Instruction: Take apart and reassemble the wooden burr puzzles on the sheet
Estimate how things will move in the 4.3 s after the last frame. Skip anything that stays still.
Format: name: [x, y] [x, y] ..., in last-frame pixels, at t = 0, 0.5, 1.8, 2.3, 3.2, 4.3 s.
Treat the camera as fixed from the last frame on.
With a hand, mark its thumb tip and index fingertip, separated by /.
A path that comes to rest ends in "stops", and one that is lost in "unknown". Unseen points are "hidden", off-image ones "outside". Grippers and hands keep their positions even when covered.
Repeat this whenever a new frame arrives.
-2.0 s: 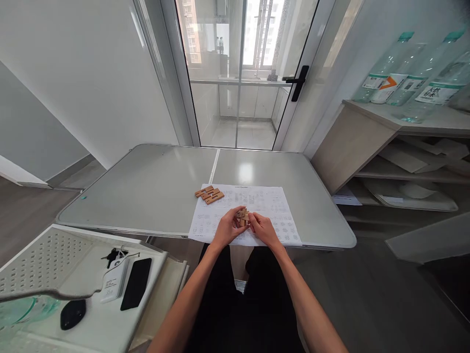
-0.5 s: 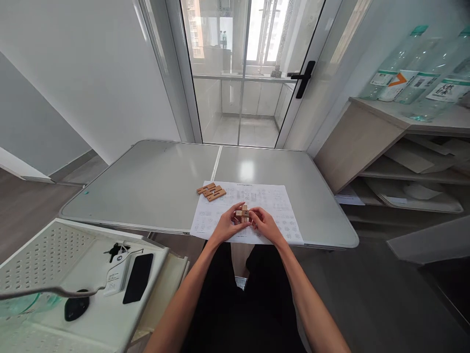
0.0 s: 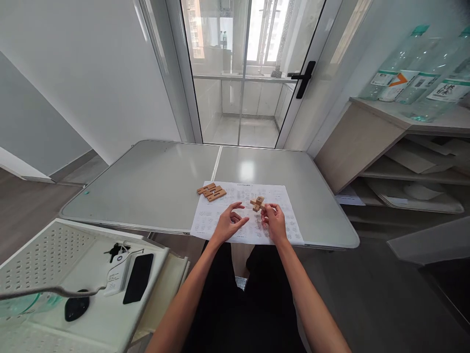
small wooden cross burr puzzle: [258, 204] [273, 197] [268, 190] stops
notched wooden puzzle slat: [206, 188] [206, 188] [214, 187] [218, 189] [237, 202] [237, 206]
slotted wooden puzzle slat: [217, 195] [217, 195] [220, 193] [222, 195] [242, 212] [242, 214]
notched wooden puzzle slat: [212, 191] [212, 191] [218, 190] [220, 192] [240, 207] [239, 210]
left hand: [248, 218]/[243, 203] [246, 215]/[245, 209] [223, 197]/[213, 183] [223, 196]/[218, 185] [248, 217]/[241, 200] [247, 216]/[239, 205]
right hand: [266, 204]/[268, 208] [272, 202]/[277, 205] [256, 212]/[253, 213] stops

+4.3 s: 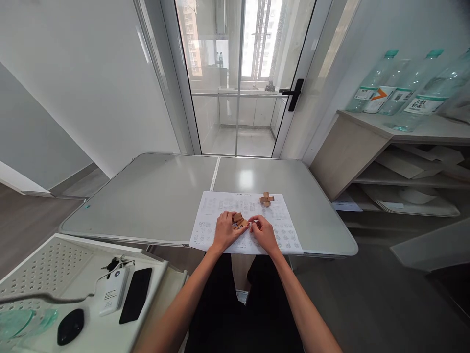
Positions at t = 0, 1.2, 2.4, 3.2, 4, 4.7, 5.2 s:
notched wooden puzzle slat: [236, 217] [236, 217] [235, 219] [230, 212] [232, 216] [228, 210] [230, 211]
slotted wooden puzzle slat: [242, 225] [239, 224] [243, 224] [243, 220] [248, 215] stops
left hand: [247, 226]/[239, 215] [243, 223]/[235, 214] [236, 222]/[238, 219] [233, 215]/[232, 212] [239, 218]/[236, 213] [228, 213]/[229, 207] [228, 213]/[231, 208]
right hand: [253, 223]/[249, 223] [251, 223]/[247, 222] [242, 230]/[241, 221] [245, 222]/[245, 225] [256, 216]/[253, 216] stops

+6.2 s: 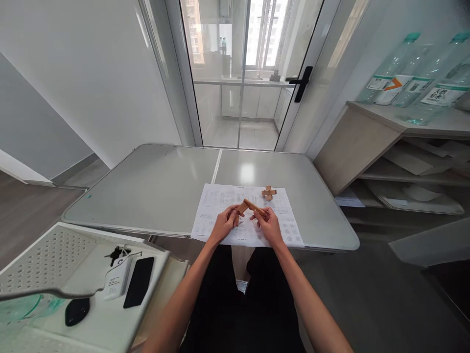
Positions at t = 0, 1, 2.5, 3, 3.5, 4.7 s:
right hand: [255, 211]/[259, 214] [249, 216]/[248, 211] [250, 214]/[245, 208] stops

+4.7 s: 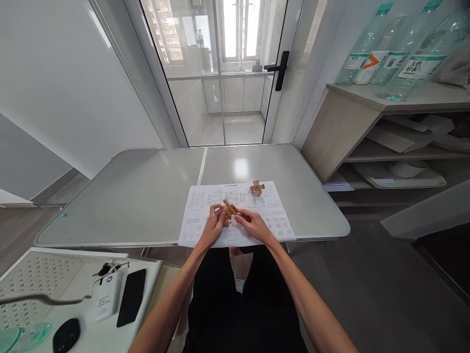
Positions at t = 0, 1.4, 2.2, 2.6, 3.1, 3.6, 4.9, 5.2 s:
notched wooden puzzle slat: [226, 212] [225, 216] [220, 213] [216, 209] [215, 209] [214, 208] [213, 215] [214, 214]
slotted wooden puzzle slat: [231, 208] [231, 215] [222, 214] [218, 209] [216, 209] [215, 210] [213, 214] [213, 215]
notched wooden puzzle slat: [225, 222] [225, 222] [225, 222] [225, 222] [226, 222] [225, 217] [217, 218] [216, 217]
left hand: [226, 212]/[223, 210] [220, 209]/[226, 225] [214, 207]/[225, 217] [213, 205]/[218, 208] [209, 205]/[214, 211] [209, 205]/[213, 212] [208, 205]/[214, 220] [214, 209]/[215, 215]
right hand: [234, 217]/[231, 212] [233, 223]/[229, 212] [229, 216]/[223, 211] [232, 212]/[228, 209] [224, 229]/[225, 207] [231, 220]/[230, 216] [220, 218]/[220, 214] [220, 219]/[219, 216]

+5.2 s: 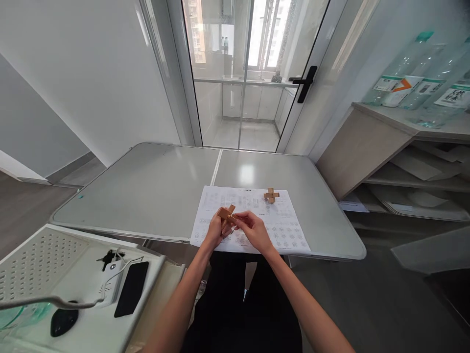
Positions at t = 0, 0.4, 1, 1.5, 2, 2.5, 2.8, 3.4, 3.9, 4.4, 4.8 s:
notched wooden puzzle slat: [228, 215] [230, 214] [229, 213] [230, 213] [228, 212] [230, 216] [227, 218] [235, 214] [288, 203] [292, 201] [285, 200]
slotted wooden puzzle slat: [228, 215] [229, 215] [230, 215] [230, 216] [229, 215] [231, 219] [227, 220] [235, 214] [288, 203] [292, 201] [285, 200]
notched wooden puzzle slat: [232, 218] [233, 217] [234, 217] [234, 219] [234, 217] [232, 221] [228, 223] [235, 214] [288, 203] [292, 201] [285, 200]
left hand: [229, 209]/[228, 216] [230, 209]/[233, 213] [230, 208]/[236, 208] [231, 209]/[233, 214] [222, 204]/[237, 211] [225, 206]/[237, 209] [213, 204]/[233, 206] [209, 203]/[226, 204] [217, 203]/[227, 204] [221, 204]/[228, 203] [222, 204]/[229, 203]
right hand: [236, 220]/[234, 217] [237, 218]/[237, 216] [237, 218]/[238, 216] [236, 220]/[237, 219] [236, 218]/[237, 218] [235, 220]/[233, 220] [234, 222]/[230, 223] [242, 217]/[240, 226] [291, 207]/[290, 211] [292, 202]/[290, 209] [283, 197]/[285, 209]

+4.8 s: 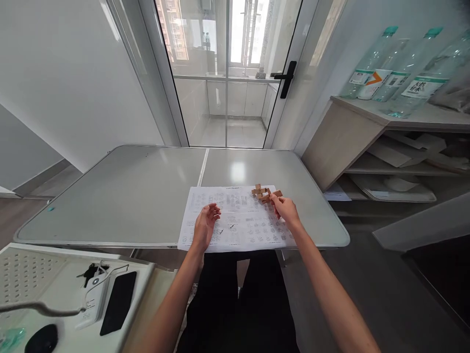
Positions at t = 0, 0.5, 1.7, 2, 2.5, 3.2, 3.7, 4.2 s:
left hand: [209, 206]/[216, 204] [213, 207]/[218, 206] [216, 209]/[221, 210] [215, 209]/[220, 210] [215, 209]/[221, 212] [224, 214]/[227, 215] stops
right hand: [270, 194]/[272, 206] [260, 210]/[262, 222] [261, 212]/[262, 222] [260, 211]/[260, 221] [259, 211]/[260, 221] [259, 211]/[260, 221] [259, 211]/[260, 221] [245, 202]/[249, 190]

